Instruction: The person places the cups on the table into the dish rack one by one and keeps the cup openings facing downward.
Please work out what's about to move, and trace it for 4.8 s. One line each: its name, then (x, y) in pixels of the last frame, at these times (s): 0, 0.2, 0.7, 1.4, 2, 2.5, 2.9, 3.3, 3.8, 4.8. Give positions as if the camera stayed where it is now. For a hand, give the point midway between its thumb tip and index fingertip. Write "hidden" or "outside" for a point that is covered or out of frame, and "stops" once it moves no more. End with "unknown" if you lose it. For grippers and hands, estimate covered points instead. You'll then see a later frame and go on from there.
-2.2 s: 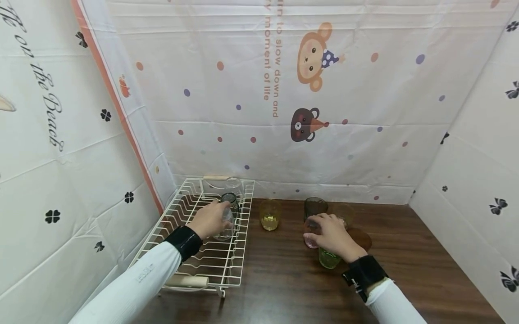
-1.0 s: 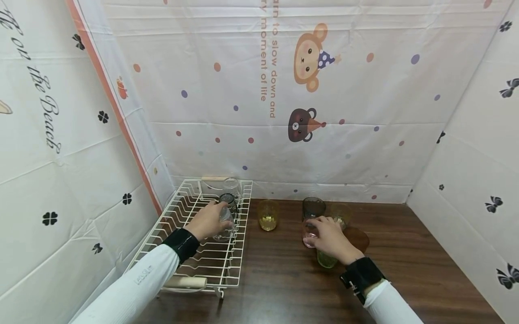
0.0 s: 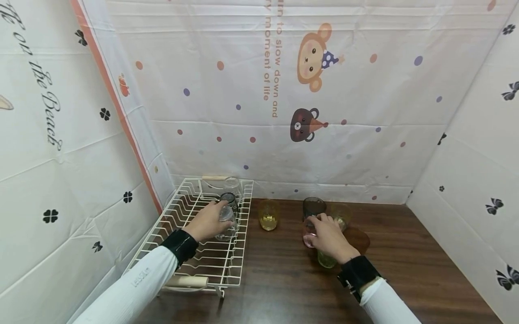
pink glass cup: (311, 233) (310, 234) (309, 233) (302, 226) (296, 227) (291, 223) (290, 224) (285, 223) (280, 224) (276, 234)
left hand: (230, 214) (229, 214) (226, 210) (223, 205) (222, 203) (222, 205) (222, 206) (236, 207) (266, 221) (277, 230)
right hand: (308, 231) (309, 230) (309, 232) (305, 221) (304, 223) (303, 219) (301, 219) (297, 219) (293, 219) (287, 226)

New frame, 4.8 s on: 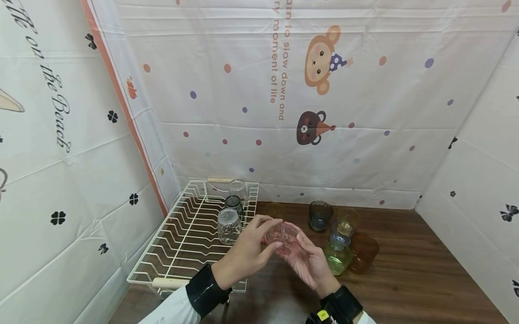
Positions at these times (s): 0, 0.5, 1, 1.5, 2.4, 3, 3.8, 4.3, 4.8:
pink glass cup: (283, 238) (283, 238) (280, 238) (272, 233) (242, 226) (230, 233) (227, 248) stops
left hand: (284, 235) (286, 235) (285, 236) (277, 233) (247, 221) (234, 227) (231, 243) (231, 246) (231, 248)
right hand: (294, 230) (293, 231) (289, 231) (293, 227) (315, 234) (325, 248) (328, 257) stops

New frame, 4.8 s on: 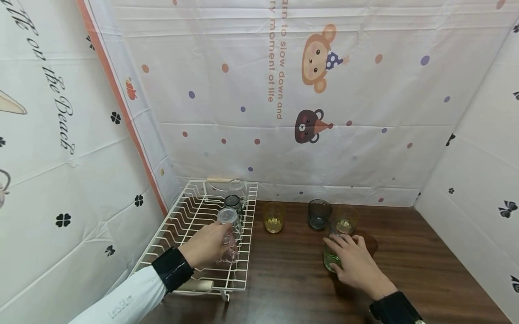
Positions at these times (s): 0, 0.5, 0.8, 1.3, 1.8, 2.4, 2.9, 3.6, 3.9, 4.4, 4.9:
green glass cup: (332, 257) (331, 257) (331, 255) (332, 254) (331, 255) (318, 237) (307, 238) (293, 229) (283, 230) (279, 235) (279, 235)
left hand: (230, 247) (232, 247) (231, 243) (229, 241) (228, 233) (227, 224) (235, 222) (278, 215) (297, 227) (298, 233) (297, 233)
right hand: (330, 256) (329, 255) (330, 255) (330, 255) (327, 251) (327, 233) (317, 233) (306, 228) (302, 234) (294, 229) (293, 229)

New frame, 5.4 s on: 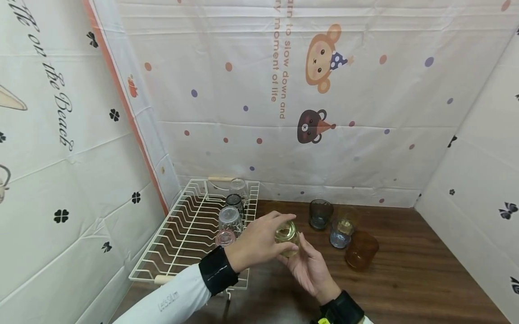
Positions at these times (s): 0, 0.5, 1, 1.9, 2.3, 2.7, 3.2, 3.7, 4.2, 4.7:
green glass cup: (287, 237) (283, 236) (266, 234) (222, 244) (220, 257) (223, 264) (225, 265) (228, 270) stops
left hand: (298, 234) (292, 232) (274, 227) (233, 235) (232, 248) (232, 250) (232, 255) (232, 266) (232, 272) (232, 272)
right hand: (295, 230) (294, 231) (307, 229) (354, 222) (361, 226) (362, 227) (367, 228) (361, 232) stops

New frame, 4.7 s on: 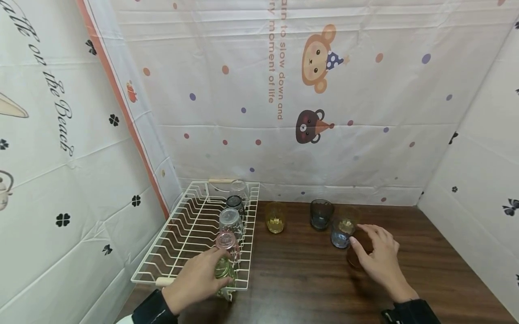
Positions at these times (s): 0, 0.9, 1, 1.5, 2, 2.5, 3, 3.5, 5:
brown glass cup: (360, 249) (359, 249) (359, 249) (358, 248) (349, 253) (321, 243) (313, 230) (306, 232) (285, 256)
left hand: (231, 273) (232, 265) (232, 264) (230, 257) (234, 254) (242, 248) (253, 246) (271, 242) (289, 252)
right hand: (358, 234) (357, 239) (356, 241) (357, 242) (350, 240) (334, 231) (330, 226) (321, 227) (294, 247)

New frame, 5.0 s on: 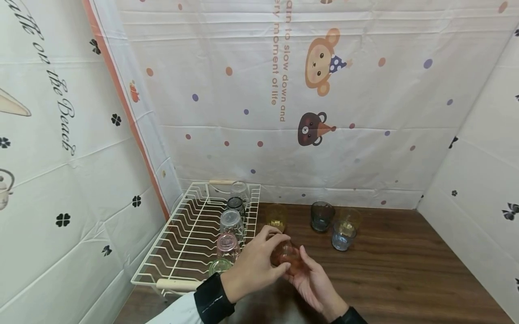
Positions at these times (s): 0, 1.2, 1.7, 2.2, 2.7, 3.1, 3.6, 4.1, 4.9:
brown glass cup: (288, 258) (229, 191) (211, 187) stops
left hand: (292, 254) (231, 188) (215, 186) (212, 187) (213, 185) (212, 185) (214, 186) (216, 186) (241, 230)
right hand: (296, 250) (286, 222) (289, 224) (287, 226) (287, 227) (286, 227) (285, 227) (282, 219) (273, 211)

